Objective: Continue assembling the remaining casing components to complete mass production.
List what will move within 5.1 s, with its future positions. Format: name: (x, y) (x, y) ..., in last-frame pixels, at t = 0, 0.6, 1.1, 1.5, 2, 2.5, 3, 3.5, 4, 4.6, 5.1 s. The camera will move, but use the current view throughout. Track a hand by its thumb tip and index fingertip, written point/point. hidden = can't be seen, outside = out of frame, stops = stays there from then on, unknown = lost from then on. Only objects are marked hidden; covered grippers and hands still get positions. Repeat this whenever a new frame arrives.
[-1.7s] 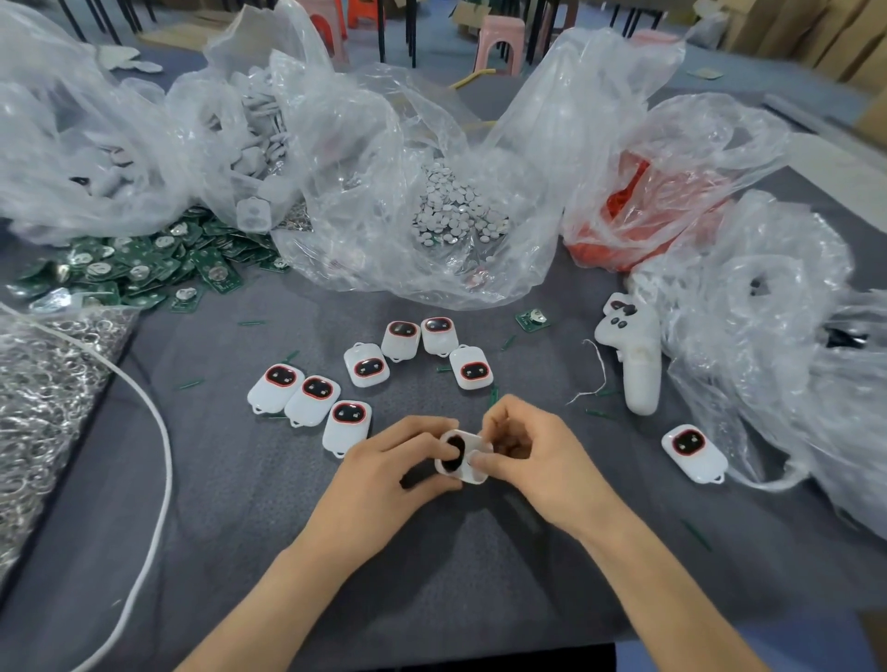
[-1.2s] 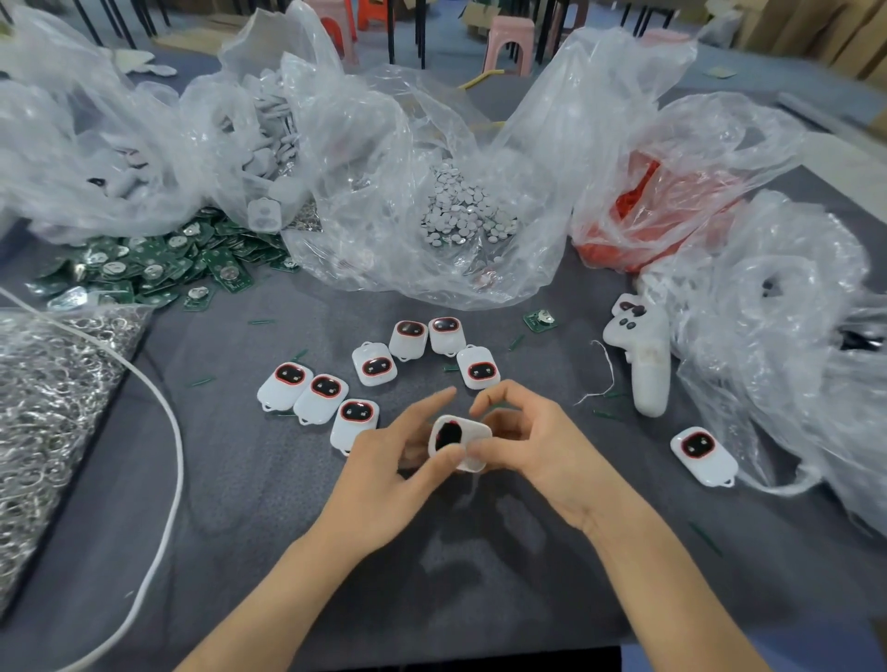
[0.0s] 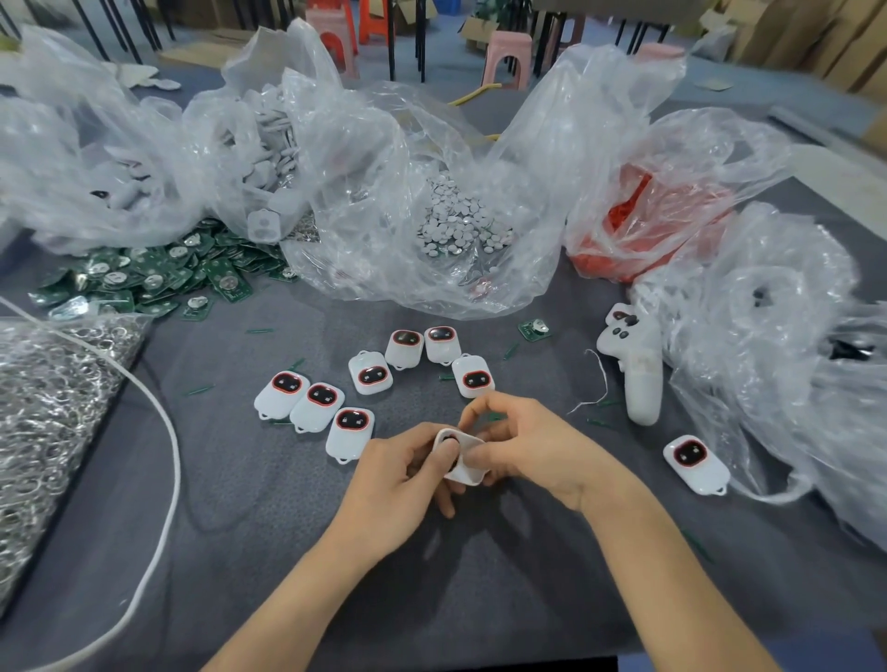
white remote front shell with black buttons: (460, 456) (461, 460) (467, 444) (470, 443) (458, 446) (440, 433) stops
translucent silicone pad: hidden hidden hidden hidden hidden hidden hidden (511, 347) (448, 400) (467, 392) (440, 386)
left hand: (450, 440)/(473, 446) (447, 441)/(468, 442) (449, 431)/(449, 414) (463, 428)/(456, 413) (475, 451)/(468, 425) (456, 442)/(450, 430) (460, 439)/(452, 427) (426, 403)/(420, 373) (436, 407)/(435, 409) (412, 403)/(425, 393) (418, 390)/(433, 385)
right hand: (467, 460)/(459, 435) (466, 459)/(457, 432) (470, 433)/(457, 424) (476, 434)/(468, 425) (470, 433)/(462, 424) (566, 283)/(568, 274) (590, 252)/(596, 250) (527, 354)/(522, 356) (478, 409)/(469, 399) (486, 398)/(490, 391) (468, 382)/(464, 367)

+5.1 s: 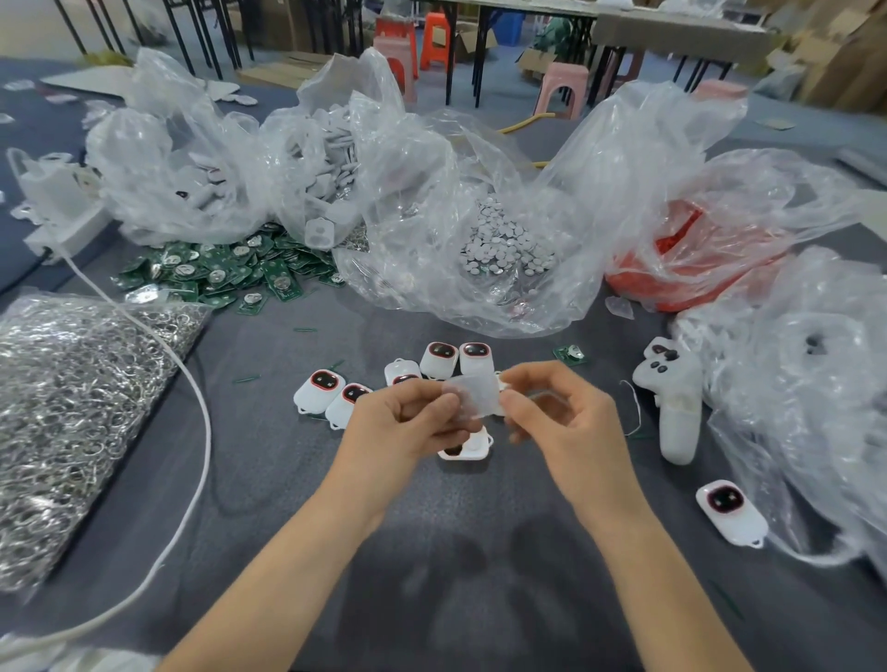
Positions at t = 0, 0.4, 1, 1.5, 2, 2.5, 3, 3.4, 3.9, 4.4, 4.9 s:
translucent silicone pad: (474, 396) (479, 413) (464, 443) (463, 444) (464, 445) (465, 445) (460, 445) (456, 448) (457, 449) (457, 449) (458, 439)
green circuit board with coin cell: hidden hidden hidden hidden hidden hidden hidden hidden (426, 335) (490, 406) (497, 418)
left hand: (451, 399)/(466, 396) (450, 442)/(442, 383) (463, 463)/(450, 393) (463, 465)/(452, 406) (459, 475)/(444, 460) (460, 478)/(448, 461) (459, 465)/(449, 424) (284, 282)/(283, 256) (409, 320)/(420, 312) (466, 403)/(478, 392) (451, 453)/(473, 393)
right hand: (500, 396)/(498, 380) (494, 410)/(494, 409) (481, 434)/(478, 434) (476, 438)/(475, 435) (474, 436)/(477, 412) (482, 440)/(479, 434) (482, 432)/(482, 426) (468, 439)/(473, 440) (508, 401)/(501, 405) (500, 410)/(496, 409) (506, 410)/(498, 411)

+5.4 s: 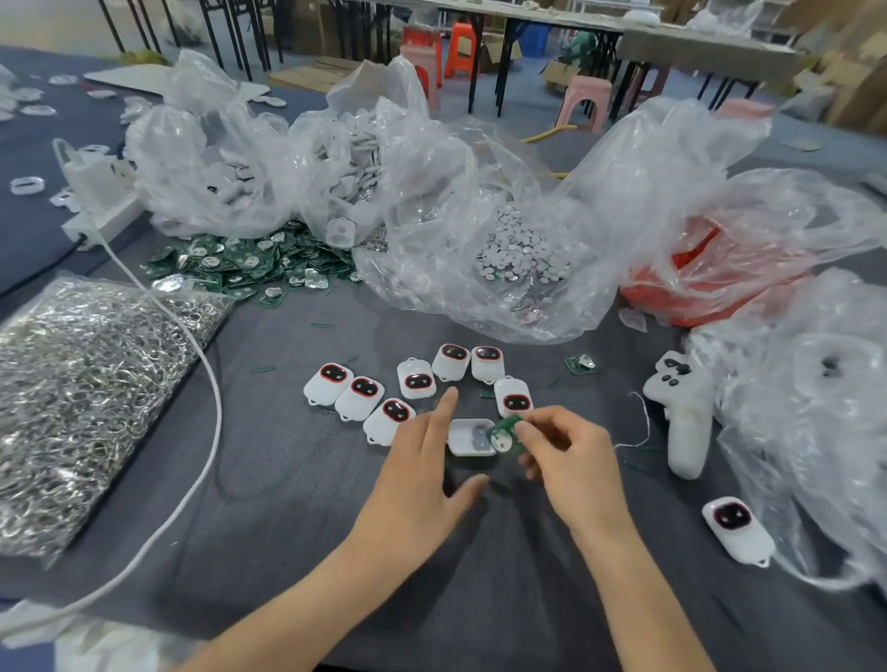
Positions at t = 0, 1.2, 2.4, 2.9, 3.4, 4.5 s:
white remote front shell with black buttons: (471, 438) (464, 440) (456, 430) (452, 414) stops
green circuit board with coin cell: (507, 436) (469, 437) (452, 431) (452, 409) stops
left hand: (485, 473)/(454, 382) (476, 452)/(453, 379) (452, 466)/(451, 429) (379, 319)/(387, 301) (375, 209)/(366, 192) (336, 201)/(340, 202)
right hand: (516, 426)/(511, 423) (481, 424)/(484, 420) (449, 450)/(457, 425) (460, 432)/(455, 411) (435, 440)/(454, 378) (438, 447)/(461, 395)

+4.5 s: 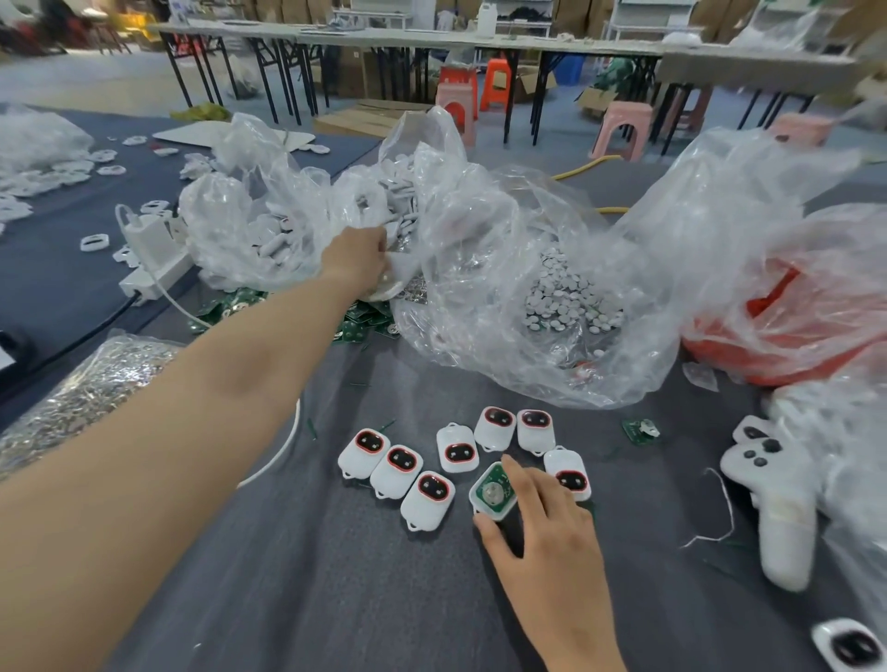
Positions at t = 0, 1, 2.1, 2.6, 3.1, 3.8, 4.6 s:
white remote front shell with black buttons: (495, 492) (492, 501) (492, 501) (500, 516) (503, 523) (551, 560) (558, 565)
white remote back cover: hidden (518, 522) (572, 504) (516, 493) (508, 502) (547, 530) (548, 530)
left hand: (373, 253)/(377, 253) (497, 529)/(492, 529) (518, 556)/(465, 498) (506, 517)/(490, 484) (501, 501)/(500, 480) (529, 510)/(549, 512) (535, 544)/(546, 536)
right hand: (479, 530)/(504, 471) (532, 532)/(531, 496) (572, 537)/(573, 488) (528, 509)/(499, 462) (515, 506)/(491, 472) (544, 536)/(546, 528) (558, 548)/(564, 535)

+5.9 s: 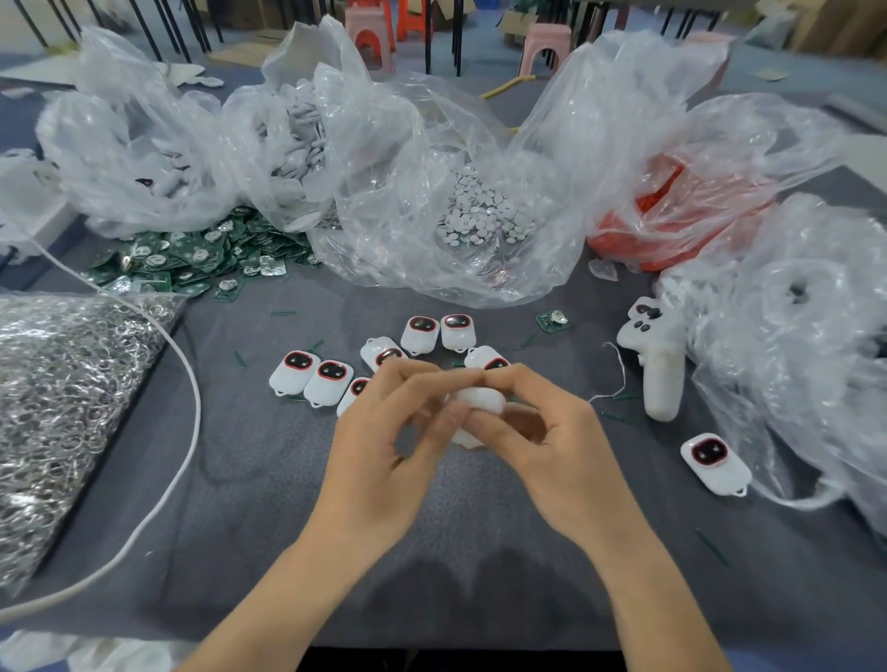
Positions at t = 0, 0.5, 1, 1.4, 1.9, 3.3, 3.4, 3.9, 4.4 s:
white remote front shell with black buttons: (475, 420) (481, 424) (471, 417) (470, 404) (473, 406) (480, 436) (483, 436) (481, 439) (488, 446)
left hand: (465, 395)/(481, 366) (480, 409)/(482, 407) (459, 398)/(463, 398) (471, 389)/(478, 377) (460, 408)/(473, 366) (471, 428)/(492, 412) (472, 428)/(493, 411) (472, 427)/(494, 414) (477, 429)/(503, 412)
right hand: (456, 415)/(455, 392) (467, 412)/(467, 411) (477, 404)/(464, 398) (474, 403)/(478, 394) (476, 425)/(467, 420) (483, 425)/(471, 431) (484, 425)/(468, 429) (494, 425)/(471, 429) (495, 428)/(481, 445)

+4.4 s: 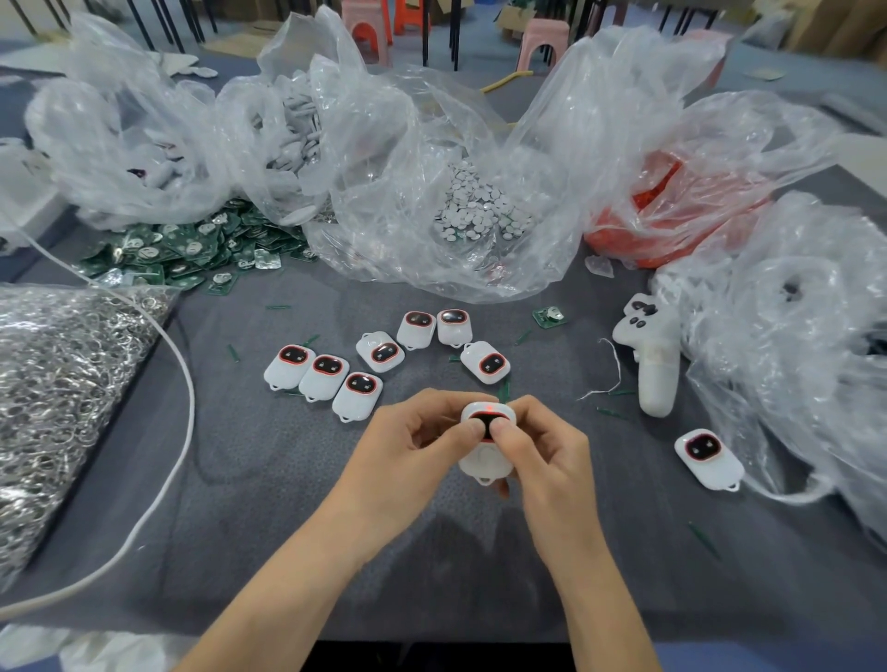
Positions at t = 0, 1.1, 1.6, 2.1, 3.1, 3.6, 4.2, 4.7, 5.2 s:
white remote front shell with black buttons: (486, 441) (474, 448) (475, 455) (473, 451) (489, 454) (487, 453) (418, 382) stops
assembled white remote with black buttons: (710, 459) (710, 459) (710, 459) (710, 459) (710, 459) (710, 459) (711, 476) (525, 442) (499, 441)
left hand: (474, 423)/(501, 406) (469, 432)/(486, 432) (474, 429)/(472, 441) (483, 444)/(497, 429) (497, 464)/(520, 412) (495, 461)/(509, 411) (405, 360)/(393, 325) (503, 435)/(529, 408) (500, 431)/(502, 435)
right hand: (494, 422)/(479, 439) (474, 427)/(475, 449) (475, 426)/(462, 448) (482, 423)/(489, 468) (482, 445)/(476, 459) (487, 439)/(476, 463) (673, 459)/(709, 460) (524, 423)/(502, 413) (498, 429)/(477, 407)

